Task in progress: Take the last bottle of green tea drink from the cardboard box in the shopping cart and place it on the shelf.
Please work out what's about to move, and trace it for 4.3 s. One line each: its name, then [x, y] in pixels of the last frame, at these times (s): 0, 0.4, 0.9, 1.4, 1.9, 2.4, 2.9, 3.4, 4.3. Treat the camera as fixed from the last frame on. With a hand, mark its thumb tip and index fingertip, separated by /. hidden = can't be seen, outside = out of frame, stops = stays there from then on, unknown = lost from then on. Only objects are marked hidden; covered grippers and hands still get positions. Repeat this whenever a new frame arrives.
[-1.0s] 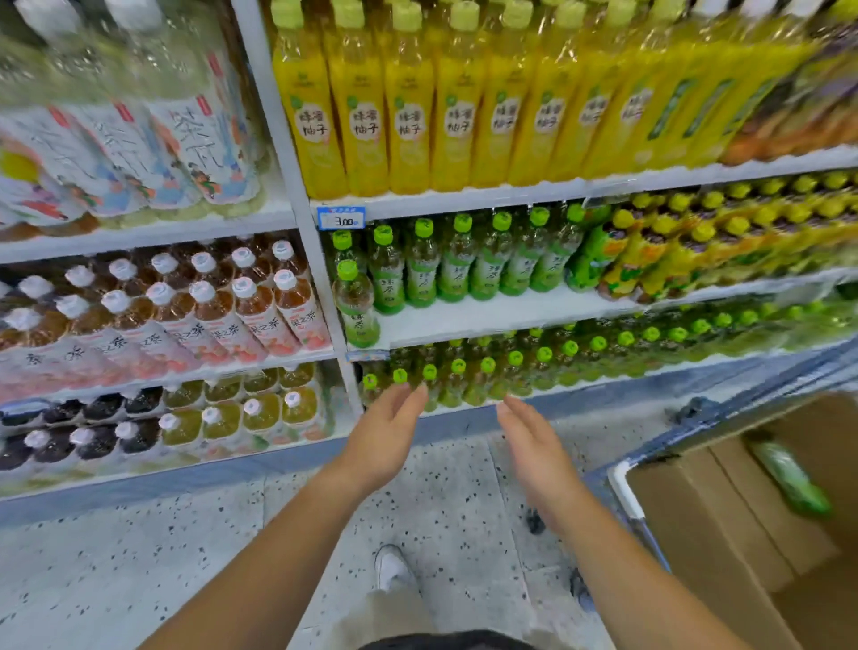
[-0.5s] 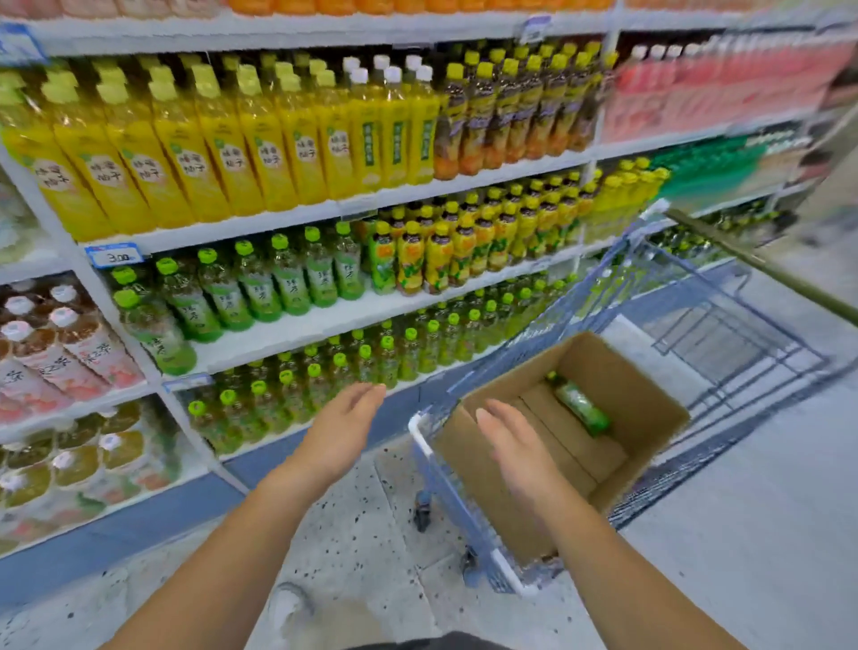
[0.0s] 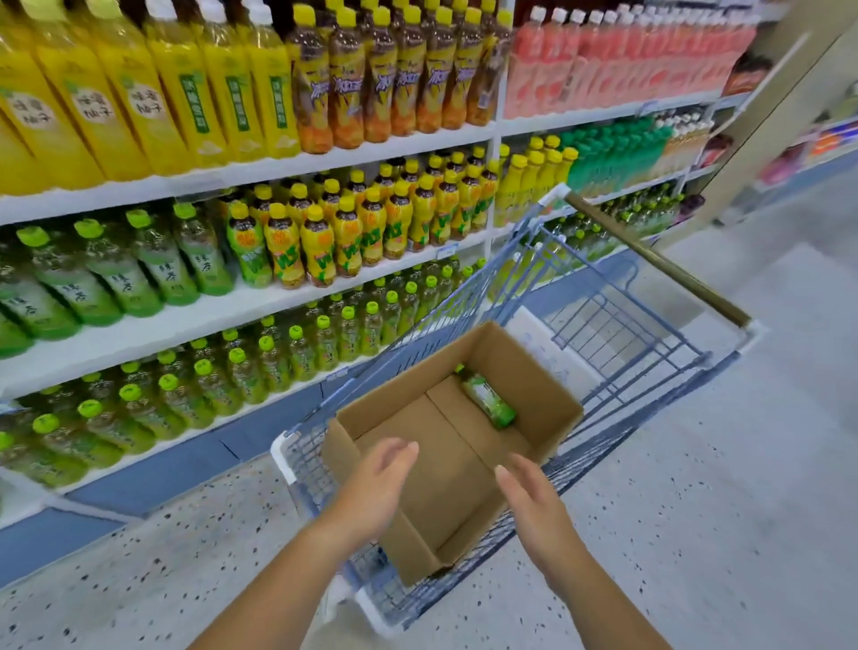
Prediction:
green tea bottle with green cap: [487, 397] [487, 397] [483, 394] [490, 413] [402, 387] [97, 392] outside outside outside
left hand: [417, 433]/[412, 430] [436, 403]/[425, 409] [457, 416]/[445, 417] [471, 395]/[469, 416] [401, 366]/[381, 358] [98, 386]/[53, 356] outside outside outside
right hand: [497, 461]/[506, 448] [508, 422]/[521, 417] [492, 409]/[502, 402] [488, 428]/[493, 429] [414, 433]/[421, 401] [109, 443]/[99, 406] [23, 396]/[6, 376] [4, 361]/outside [20, 364]/[20, 340]

